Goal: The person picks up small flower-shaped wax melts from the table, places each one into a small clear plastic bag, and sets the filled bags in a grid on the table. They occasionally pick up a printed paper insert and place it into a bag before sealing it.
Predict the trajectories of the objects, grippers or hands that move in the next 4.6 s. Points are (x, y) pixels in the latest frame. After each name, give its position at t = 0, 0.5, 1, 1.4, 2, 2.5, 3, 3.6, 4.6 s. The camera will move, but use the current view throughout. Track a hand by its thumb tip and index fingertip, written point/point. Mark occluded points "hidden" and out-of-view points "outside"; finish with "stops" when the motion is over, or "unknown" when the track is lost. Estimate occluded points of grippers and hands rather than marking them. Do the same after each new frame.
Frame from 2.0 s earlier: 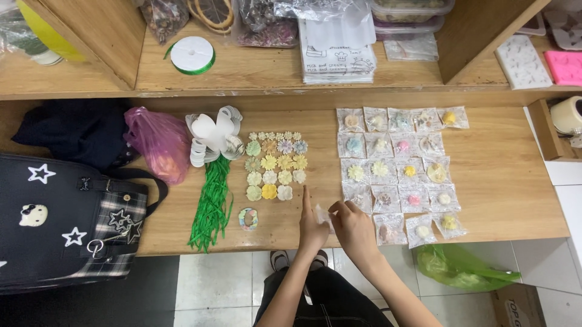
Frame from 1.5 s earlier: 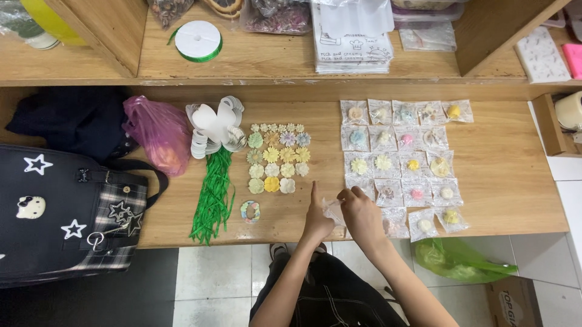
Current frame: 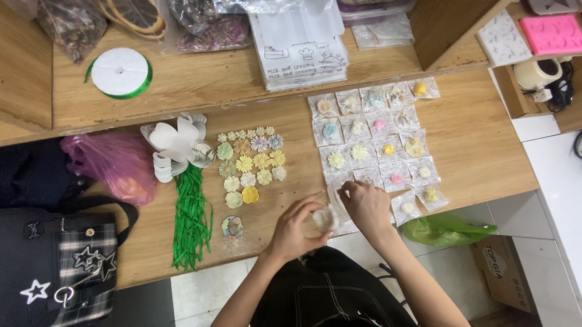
white flower wax melt: (324, 219) (334, 208) (333, 204) (326, 206) (320, 195) (328, 185) (332, 188) hidden hidden
small printed clear plastic bag: (338, 207) (340, 208) (339, 205) (330, 199) (321, 192) (327, 183) (326, 187) (317, 187) (327, 201)
left hand: (330, 231)/(320, 207) (342, 227)/(331, 196) (337, 217)/(326, 191) (334, 217)/(320, 194) (326, 210)/(314, 182) (329, 208)/(327, 168) (309, 220)/(301, 172) (303, 184)/(308, 181) (307, 197)/(314, 173)
right hand: (342, 190)/(348, 192) (343, 194)/(345, 188) (343, 193)/(343, 192) (331, 201)/(331, 197) (349, 183)/(352, 162) (340, 185)/(331, 181) (340, 181)/(326, 179) (366, 174)/(338, 160) (347, 181)/(339, 182)

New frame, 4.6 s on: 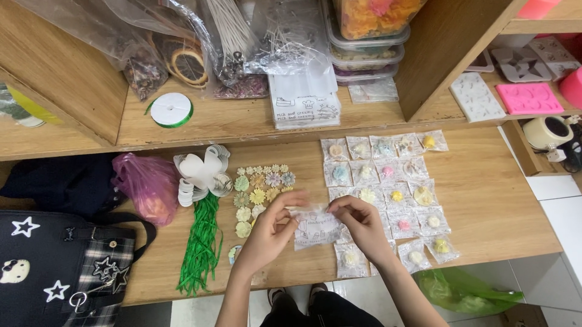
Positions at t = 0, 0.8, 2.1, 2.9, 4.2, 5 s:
white flower wax melt: hidden hidden hidden hidden (327, 241) (329, 255)
small printed clear plastic bag: (316, 227) (323, 237) (303, 243) (313, 242) (324, 232) (330, 247)
left hand: (298, 220)/(305, 200) (293, 219)/(298, 193) (290, 245)/(287, 243) (294, 233)/(299, 229) (302, 235)/(314, 235) (331, 259)/(334, 259)
right hand: (336, 211)/(329, 211) (332, 207)/(329, 193) (322, 230)/(320, 227) (327, 232)/(328, 229) (341, 228)/(342, 237) (344, 247)/(353, 256)

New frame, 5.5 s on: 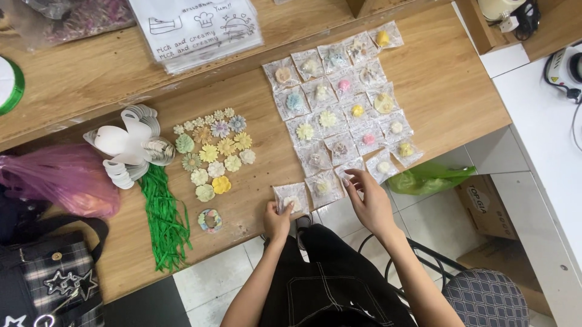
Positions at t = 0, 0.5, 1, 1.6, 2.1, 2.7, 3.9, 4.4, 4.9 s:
small printed clear plastic bag: (291, 199) (296, 200) (295, 212) stops
small printed clear plastic bag: hidden hidden hidden (201, 8) (304, 60) (295, 167) (314, 211) (271, 183) (257, 162)
left hand: (292, 204)/(282, 207) (299, 208)/(276, 207) (263, 187)/(245, 183) (232, 112)/(214, 85) (269, 149)/(213, 112) (285, 176)/(274, 155) (305, 212)/(306, 206) (261, 186)/(232, 165) (267, 183)/(211, 154)
right hand: (346, 183)/(347, 171) (337, 185)/(338, 171) (258, 83)/(251, 62) (230, 45)/(225, 26) (346, 73)/(344, 59) (308, 163)/(342, 83) (352, 178)/(352, 169) (308, 188)/(295, 155) (284, 198)/(283, 190)

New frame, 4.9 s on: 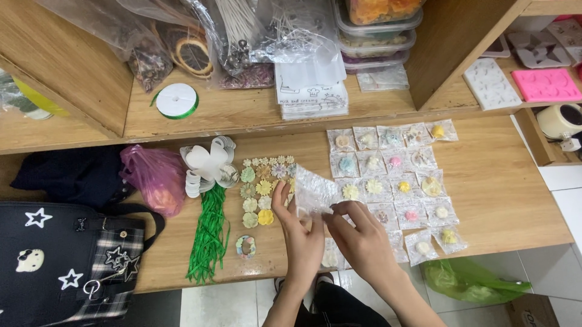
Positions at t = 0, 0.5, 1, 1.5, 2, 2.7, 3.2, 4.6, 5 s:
cream flower wax melt: (290, 203) (290, 203) (290, 203) (290, 203) (290, 203) (290, 203) (290, 203) (327, 208) (342, 211)
small printed clear plastic bag: (315, 193) (321, 208) (322, 209) (329, 223) (325, 234) (336, 229) (341, 230) (354, 222) (357, 226)
left hand: (317, 214)/(282, 182) (323, 218)/(294, 178) (324, 219)/(298, 187) (322, 229)/(307, 185) (318, 243)/(322, 210) (316, 240)/(300, 217) (281, 234)/(264, 213) (334, 225)/(326, 210) (353, 231)/(347, 221)
right hand: (330, 224)/(331, 217) (335, 218)/(338, 206) (335, 220)/(337, 219) (338, 217)/(345, 219) (323, 236)/(330, 225) (336, 222)/(343, 224) (341, 222)/(349, 226) (358, 219)/(367, 224) (361, 222)/(369, 225)

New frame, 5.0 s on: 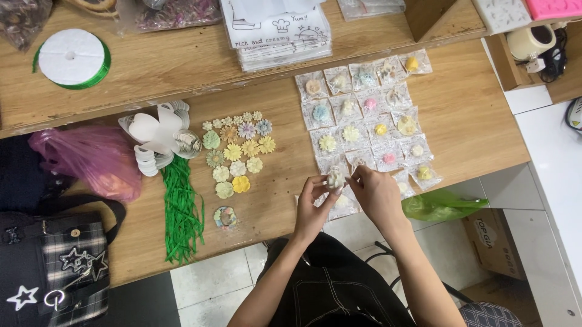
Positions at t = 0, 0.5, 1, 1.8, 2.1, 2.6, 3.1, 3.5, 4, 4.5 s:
cream flower wax melt: (335, 180) (333, 186) (331, 202) (327, 240) (323, 208) hidden hidden hidden (323, 207) (338, 219)
small printed clear plastic bag: (343, 184) (338, 184) (332, 192) (328, 238) (322, 206) (340, 210) (346, 230) (335, 231) (316, 214) (328, 220)
left hand: (339, 191)/(331, 179) (340, 198)/(327, 178) (333, 200)/(322, 182) (308, 254)/(326, 216) (317, 218)/(319, 201) (320, 187)/(320, 169) (301, 193)/(315, 192) (305, 205)/(297, 181) (296, 210)/(301, 200) (320, 220)/(323, 211)
right hand: (347, 180)/(356, 182) (344, 177)/(353, 181) (330, 187)/(338, 189) (340, 209)/(346, 217) (352, 206)/(340, 172) (344, 186)/(339, 181) (363, 194)/(349, 191) (342, 204)/(337, 179) (330, 228)/(329, 218) (343, 204)/(349, 210)

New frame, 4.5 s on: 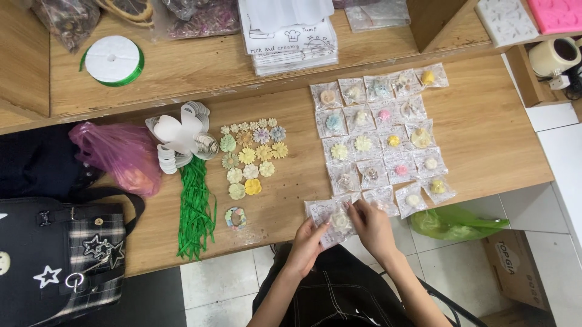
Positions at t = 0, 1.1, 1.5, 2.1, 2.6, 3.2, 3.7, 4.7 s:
cream flower wax melt: (341, 221) (321, 194) (314, 185) (314, 186) (314, 186) (314, 186) (314, 186) hidden
small printed clear plastic bag: (331, 220) (317, 190) (311, 182) (312, 185) (312, 185) (312, 185) (312, 185) hidden
small printed clear plastic bag: hidden hidden hidden hidden (278, 24) (320, 56) (365, 156) (375, 170)
left hand: (325, 223)/(330, 215) (314, 198)/(312, 196) (308, 186)/(304, 181) (313, 209)/(288, 181) (297, 207)/(272, 183) (305, 182)/(277, 147) (351, 168)/(328, 132) (363, 163)/(364, 149)
right hand: (348, 208)/(354, 214) (368, 220)/(370, 213) (379, 230)/(380, 225) (365, 185)/(365, 174) (290, 53)/(284, 23) (351, 84)/(352, 73) (400, 162)/(442, 102) (385, 161)/(380, 147)

